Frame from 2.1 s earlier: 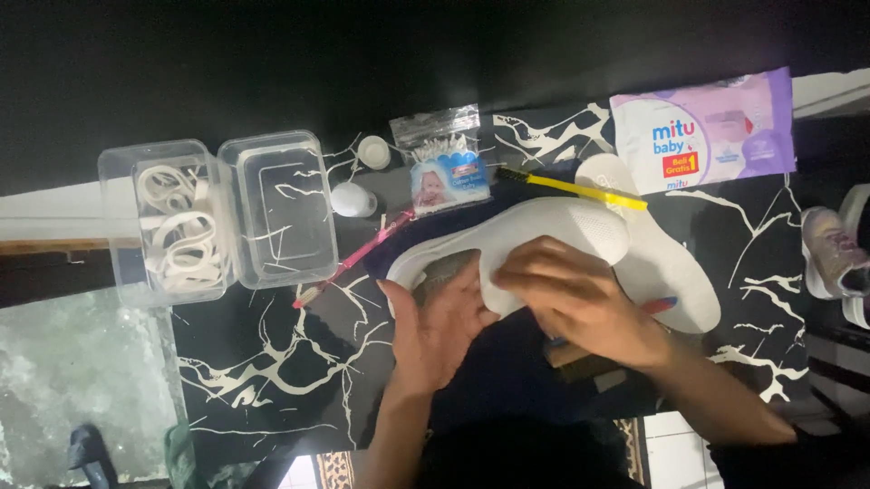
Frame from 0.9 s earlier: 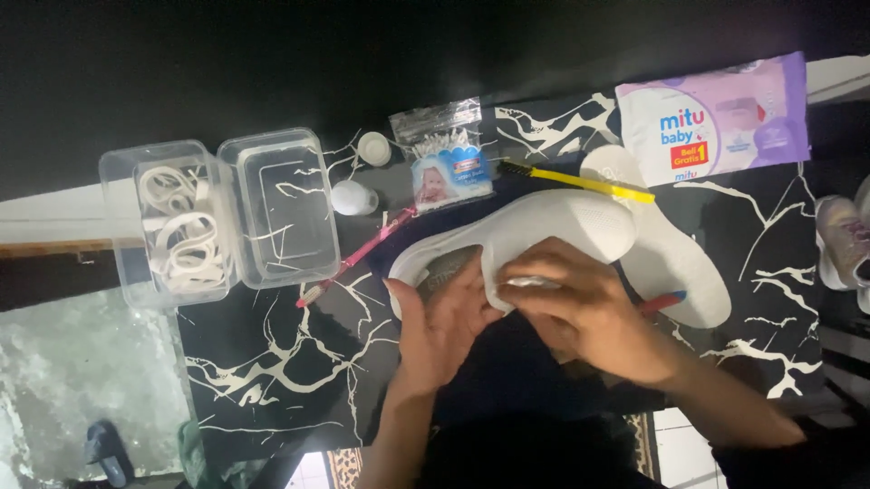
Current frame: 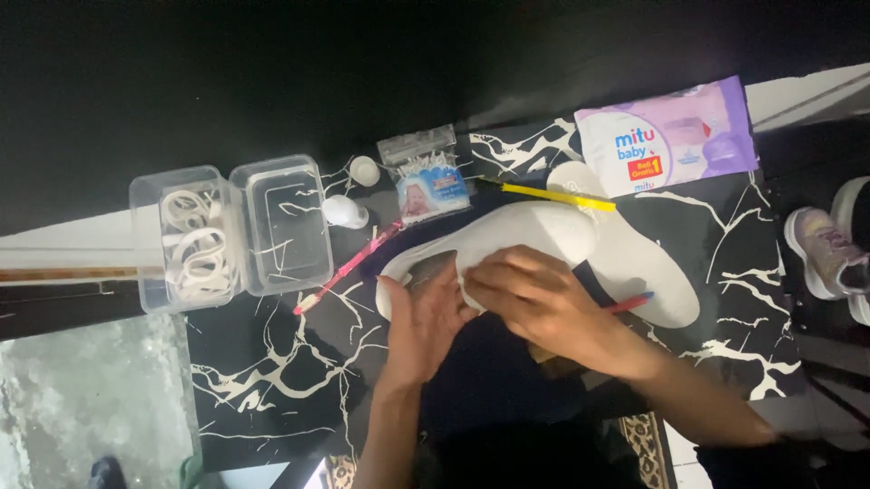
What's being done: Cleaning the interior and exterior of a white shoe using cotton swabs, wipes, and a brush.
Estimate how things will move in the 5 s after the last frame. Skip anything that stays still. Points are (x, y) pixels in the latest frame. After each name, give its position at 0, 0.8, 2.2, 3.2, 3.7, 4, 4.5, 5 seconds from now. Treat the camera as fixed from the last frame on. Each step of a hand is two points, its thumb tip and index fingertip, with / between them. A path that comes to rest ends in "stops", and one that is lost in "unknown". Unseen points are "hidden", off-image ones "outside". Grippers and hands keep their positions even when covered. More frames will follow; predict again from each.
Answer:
white slip-on shoe: (485, 253) (480, 254) (477, 250) (477, 252) (475, 255) (475, 255) (468, 251) (467, 248)
crumpled white wipe: (465, 285) (456, 251) (447, 253) (482, 268) (468, 252) (443, 248) (442, 288) (449, 294)
left hand: (378, 281)/(476, 242) (385, 285)/(474, 246) (375, 279)/(456, 245) (368, 275)/(464, 238) (376, 276)/(469, 238) (380, 278)/(470, 242) (376, 278)/(458, 243) (371, 279)/(462, 237)
right hand: (470, 296)/(464, 296) (467, 253)/(459, 264) (454, 261)/(440, 266) (462, 280)/(471, 301) (462, 250)/(453, 243) (460, 250)/(445, 254) (454, 286)/(445, 303) (470, 290)/(449, 308)

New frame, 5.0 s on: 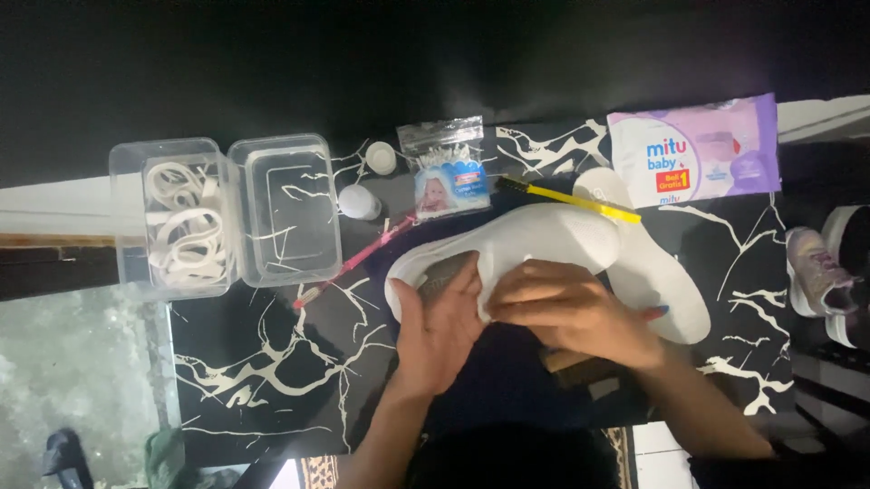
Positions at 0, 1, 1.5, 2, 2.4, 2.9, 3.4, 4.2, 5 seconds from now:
crumpled white wipe: (485, 311) (481, 263) (500, 313) (502, 304) (505, 272) (500, 261) (508, 270) (517, 307) (485, 288)
left hand: (395, 285)/(493, 245) (390, 301)/(482, 246) (384, 294)/(481, 249) (387, 299)/(481, 251) (387, 304)/(475, 247) (392, 300)/(488, 243) (391, 296)/(497, 243) (376, 288)/(500, 240) (376, 292)/(495, 247)
right hand: (507, 308)/(486, 327) (498, 261)/(482, 265) (498, 301)/(493, 313) (494, 300)/(490, 310) (491, 265)/(490, 269) (493, 254)/(485, 258) (497, 262)/(488, 267) (505, 308)/(506, 321) (484, 281)/(483, 291)

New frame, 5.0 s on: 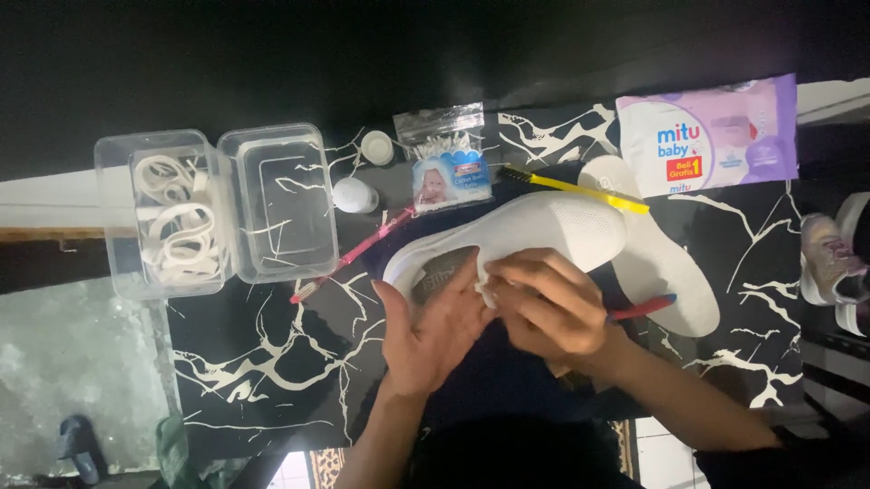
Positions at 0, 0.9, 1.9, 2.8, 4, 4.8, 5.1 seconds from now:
crumpled white wipe: (485, 288) (482, 297) (518, 245) (505, 269) (511, 302) (506, 262) (510, 306)
right hand: (485, 281)/(484, 291) (496, 297)/(480, 307) (495, 245)/(499, 233) (501, 267)/(500, 267) (505, 295)/(543, 310) (507, 266)/(529, 286) (505, 304)/(544, 312)

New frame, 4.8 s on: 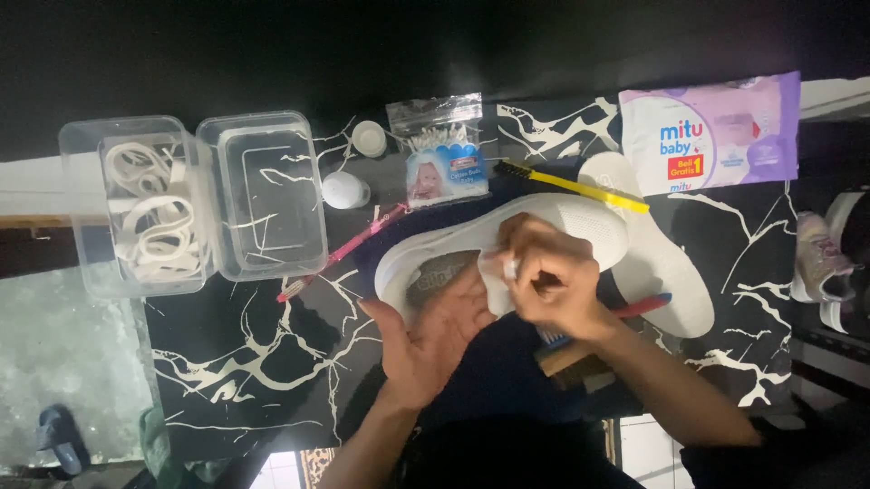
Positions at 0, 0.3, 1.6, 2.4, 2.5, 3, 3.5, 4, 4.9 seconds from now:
crumpled white wipe: (506, 266) (510, 314) (532, 331) (520, 298) (517, 299) (502, 302) (488, 305) (499, 304) (506, 266)
left hand: (368, 304)/(511, 254) (356, 305)/(494, 253) (350, 303)/(484, 249) (363, 289)/(489, 239) (363, 291)/(487, 240) (362, 296)/(492, 243) (361, 296)/(497, 243) (375, 296)/(506, 247) (368, 294)/(508, 244)
right hand: (506, 271)/(529, 292) (504, 311)/(545, 321) (521, 322)/(563, 327) (508, 307)/(508, 328) (516, 291)/(511, 308) (521, 286)/(501, 311) (497, 298)/(489, 296) (503, 284)/(499, 302) (505, 272)/(497, 271)

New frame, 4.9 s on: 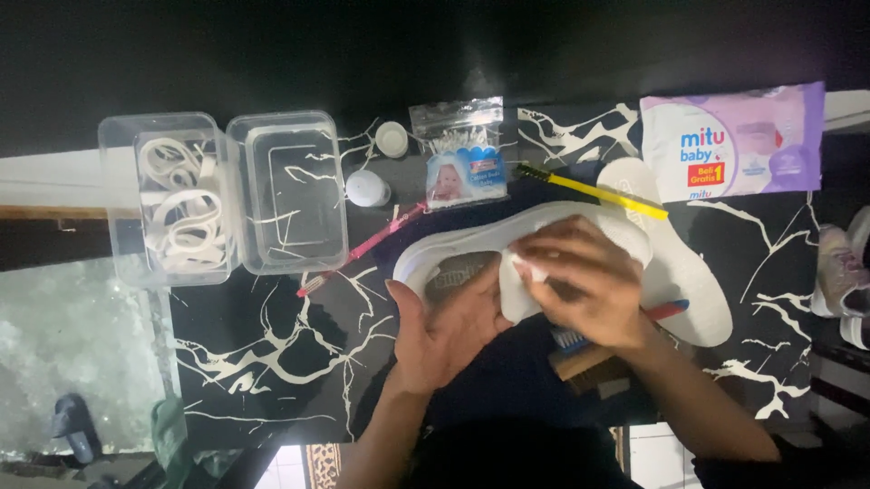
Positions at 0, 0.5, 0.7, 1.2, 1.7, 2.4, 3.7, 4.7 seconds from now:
white slip-on shoe: (521, 259) (521, 260) (522, 258) (528, 281) (531, 289) stops
crumpled white wipe: (526, 266) (506, 319) (520, 284) (596, 256) (616, 386) (511, 378) (521, 326) (561, 294)
left hand: (391, 288)/(528, 245) (387, 289)/(520, 251) (387, 288)/(517, 249) (462, 325)/(509, 262) (396, 458)/(405, 455) (484, 369)/(487, 348) (559, 366)/(482, 274) (543, 375)/(471, 281)
right hand: (524, 272)/(517, 270) (524, 303)/(519, 318) (514, 296)/(515, 302) (567, 249)/(553, 251) (604, 373)/(585, 367) (540, 427)/(526, 413) (539, 317)/(520, 324) (546, 311)/(523, 316)

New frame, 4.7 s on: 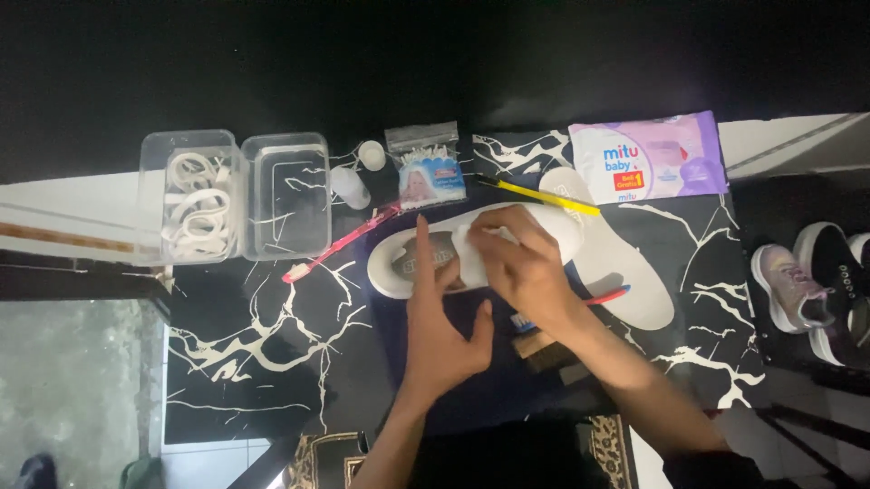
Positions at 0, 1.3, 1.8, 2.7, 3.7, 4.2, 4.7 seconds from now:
crumpled white wipe: (489, 235) (482, 255) (464, 269) (459, 260) (466, 317) (448, 284) (453, 301)
left hand: (483, 310)/(418, 225) (477, 346)/(448, 262) (478, 351)/(450, 267) (458, 356)/(452, 255) (450, 372)/(462, 275) (438, 333)/(461, 245) (428, 321)/(457, 245)
right hand: (479, 250)/(461, 256) (479, 275)/(465, 276) (479, 269)/(465, 264) (479, 275)/(467, 279) (481, 336)/(473, 323) (475, 329)/(458, 307) (562, 314)/(568, 323)

